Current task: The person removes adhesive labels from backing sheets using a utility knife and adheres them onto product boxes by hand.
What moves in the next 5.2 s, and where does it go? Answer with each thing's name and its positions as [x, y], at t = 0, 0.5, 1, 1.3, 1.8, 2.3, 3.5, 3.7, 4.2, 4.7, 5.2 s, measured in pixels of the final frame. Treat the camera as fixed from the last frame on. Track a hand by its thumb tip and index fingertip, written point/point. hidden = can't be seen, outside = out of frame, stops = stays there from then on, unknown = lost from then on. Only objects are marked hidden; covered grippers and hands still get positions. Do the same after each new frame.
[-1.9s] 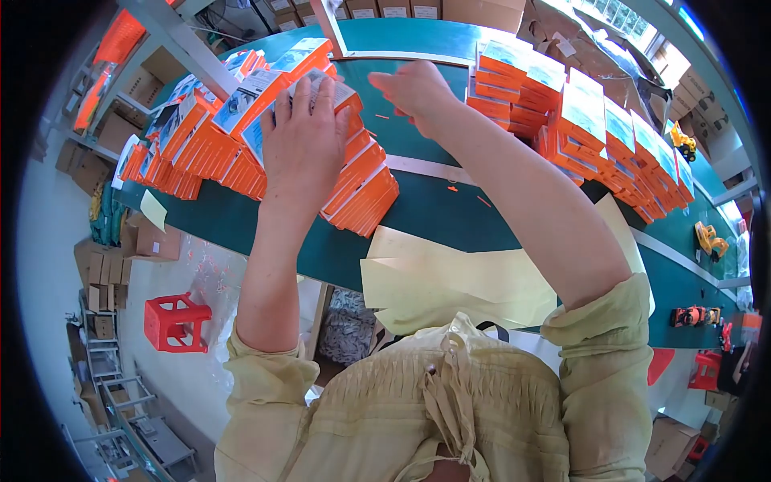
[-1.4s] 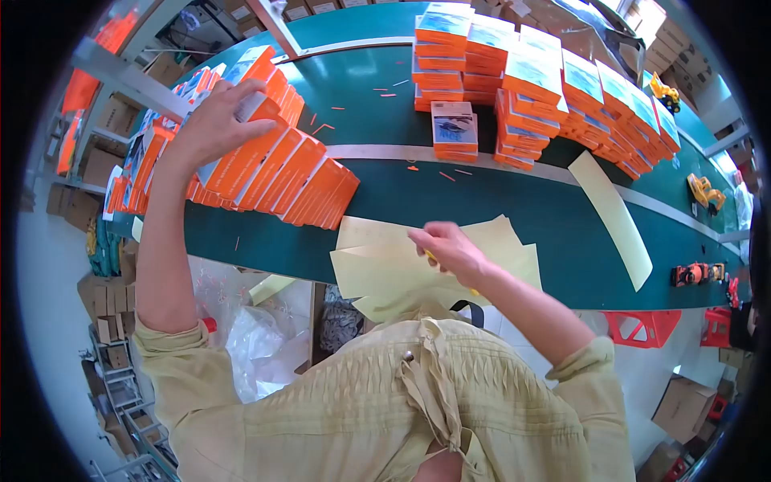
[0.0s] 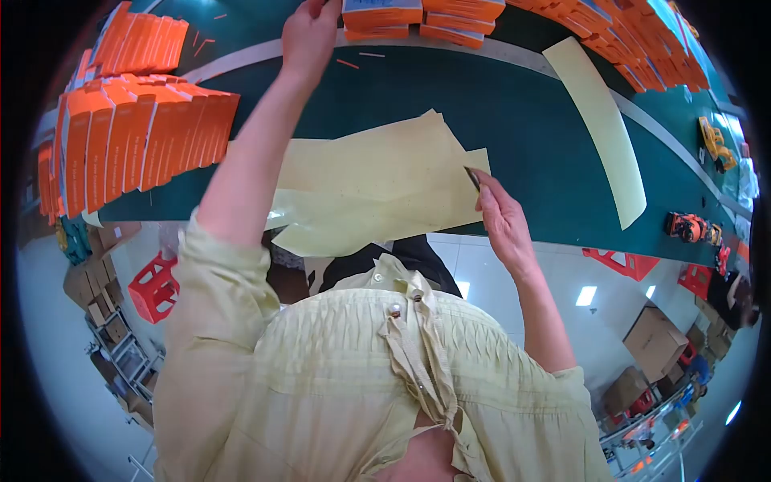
yellow utility knife: [475, 181] [473, 165] [470, 161] [479, 164] [291, 130] [38, 204] [41, 223] [44, 225] [49, 227] [68, 230] [56, 218]
clear round sticker: hidden hidden hidden [443, 147] [252, 114] hidden [39, 216] [40, 218] [45, 217] [54, 212] [55, 207]
left hand: [344, 5]/[344, 6] [426, 197]/[429, 159] [425, 198]/[429, 160] unknown
right hand: [481, 188]/[471, 176] [476, 178]/[461, 160] [472, 173]/[454, 153] [469, 166]/[446, 149] [301, 140]/[251, 93] unknown

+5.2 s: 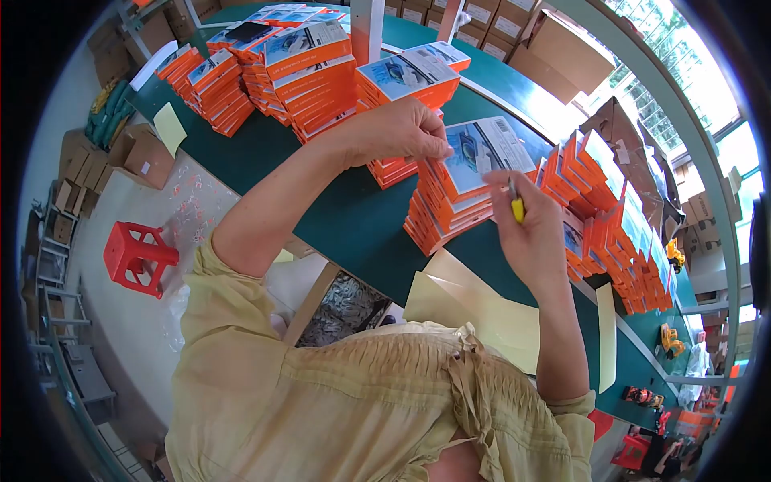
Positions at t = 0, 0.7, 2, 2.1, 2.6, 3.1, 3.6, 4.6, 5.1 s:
yellow utility knife: [517, 206] [476, 197] [485, 186] [499, 180] [554, 311] [563, 325] [557, 319] stops
left hand: [456, 156]/[442, 163] [451, 149]/[433, 164] [427, 151]/[417, 140] [429, 162]/[427, 147] [440, 175]/[430, 148] [492, 220]/[486, 201] [535, 347]/[545, 327] unknown
right hand: [489, 199]/[489, 184] [478, 200]/[455, 170] [470, 182]/[458, 162] [481, 169]/[470, 156] [548, 313]/[546, 307] [564, 328]/[563, 330] [560, 319]/[559, 319] [557, 315]/[558, 315] [555, 314]/[558, 314]

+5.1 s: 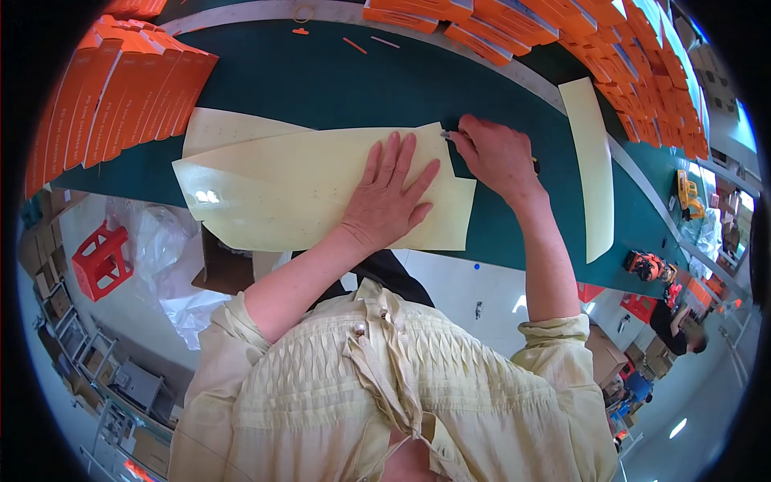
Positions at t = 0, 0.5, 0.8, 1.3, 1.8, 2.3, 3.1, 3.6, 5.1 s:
yellow utility knife: [458, 139] [457, 137] [492, 146] [390, 55] hidden hidden hidden hidden [340, 184]
clear round sticker: hidden hidden [440, 136] [370, 90] hidden hidden hidden hidden hidden
right hand: [457, 135]/[468, 133] [455, 134]/[467, 132] [446, 134]/[465, 135] [384, 81]/[421, 106] unknown

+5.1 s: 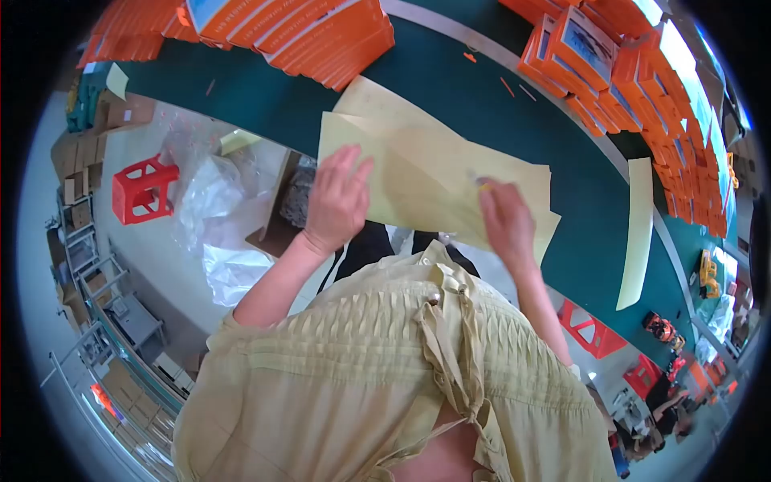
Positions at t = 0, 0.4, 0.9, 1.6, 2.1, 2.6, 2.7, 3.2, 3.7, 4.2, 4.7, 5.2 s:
yellow utility knife: [485, 187] [565, 175] [488, 143] [487, 142] [536, 98] [652, 146] [661, 148] [683, 351] [549, 271] [535, 202] [448, 123] [442, 124]
pale yellow backing sheet: [431, 175] [438, 177] [429, 167] [419, 156] [459, 129] [557, 123] [554, 118] [611, 185] [484, 185] [477, 178] stops
pale yellow backing sheet: [416, 211] [430, 212] [434, 213] [421, 202] stops
left hand: [357, 176]/[357, 153] [319, 165]/[321, 168] [347, 169]/[347, 159] [333, 160]/[327, 130] [470, 144]/[482, 133] [432, 121]/[444, 119] [482, 135]/[494, 136] [587, 166]/[600, 164] [526, 137]/[521, 136] [422, 204]/[436, 173] [432, 186]/[429, 155] [432, 185]/[430, 155]
right hand: [488, 192]/[494, 181] [543, 175]/[558, 164] [486, 167]/[491, 145] [479, 155]/[481, 138] [511, 118]/[497, 81] [640, 141]/[627, 117] [648, 137]/[639, 118] [701, 325]/[685, 336] [557, 248]/[546, 260] [530, 213]/[529, 199] [443, 126]/[448, 120] [439, 127]/[444, 122]

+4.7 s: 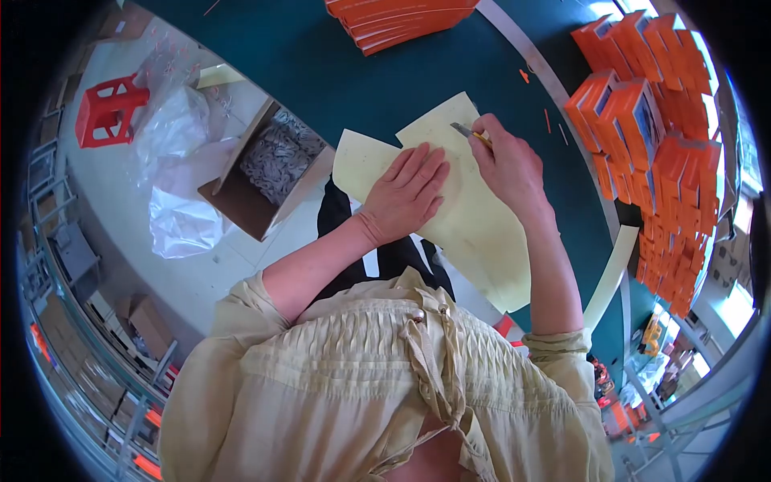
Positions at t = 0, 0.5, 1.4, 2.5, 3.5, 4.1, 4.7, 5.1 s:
yellow utility knife: [481, 139] [472, 136] hidden hidden [474, 188] [436, 174] [459, 170] [488, 165]
clear round sticker: hidden [452, 129] [608, 27] hidden hidden hidden hidden hidden
clear round sticker: hidden hidden hidden hidden hidden hidden [423, 149] [475, 86]
left hand: [436, 198]/[446, 165] [435, 197]/[446, 164] [440, 212]/[460, 184] unknown
right hand: [475, 140]/[481, 134] [468, 138]/[474, 134] [624, 31]/[629, 99] unknown

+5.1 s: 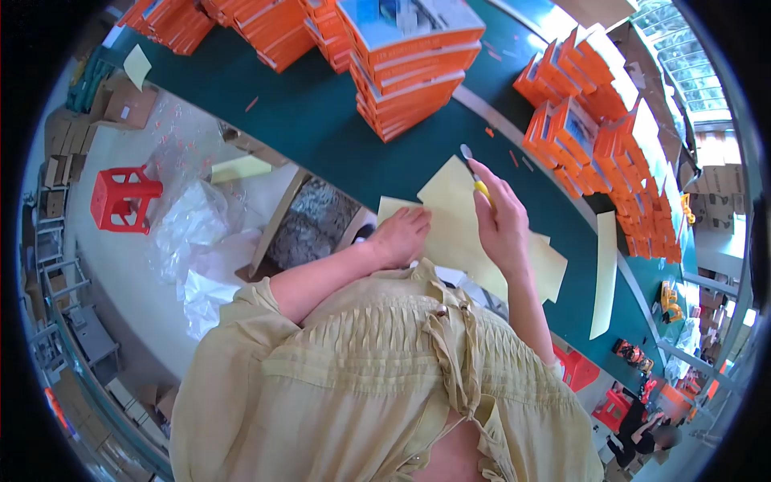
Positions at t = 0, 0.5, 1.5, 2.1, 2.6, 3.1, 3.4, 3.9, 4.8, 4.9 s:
yellow utility knife: [482, 189] [394, 55] [363, 58] [374, 24] [454, 168] [512, 274] [519, 270] [471, 233] [460, 220] [461, 219]
orange product box: [410, 19] [410, 19] [414, 18] [414, 14] [420, 15] [591, 101] [589, 112] [586, 130] stops
left hand: [415, 246]/[424, 227] [300, 34]/[304, 24] [333, 24]/[354, 9] [330, 23]/[351, 7] [406, 36]/outside [601, 130]/[586, 87] [563, 147]/[561, 121] [435, 248]/[444, 228] stops
right hand: [479, 195]/[472, 162] [407, 75]/[388, 23] [370, 70]/[360, 28] [356, 27]/[385, 30] [436, 156]/[440, 171] [508, 278]/[501, 276] [517, 278]/[518, 261] [471, 246]/[462, 227] [466, 238]/[457, 216] [466, 237]/[457, 216]

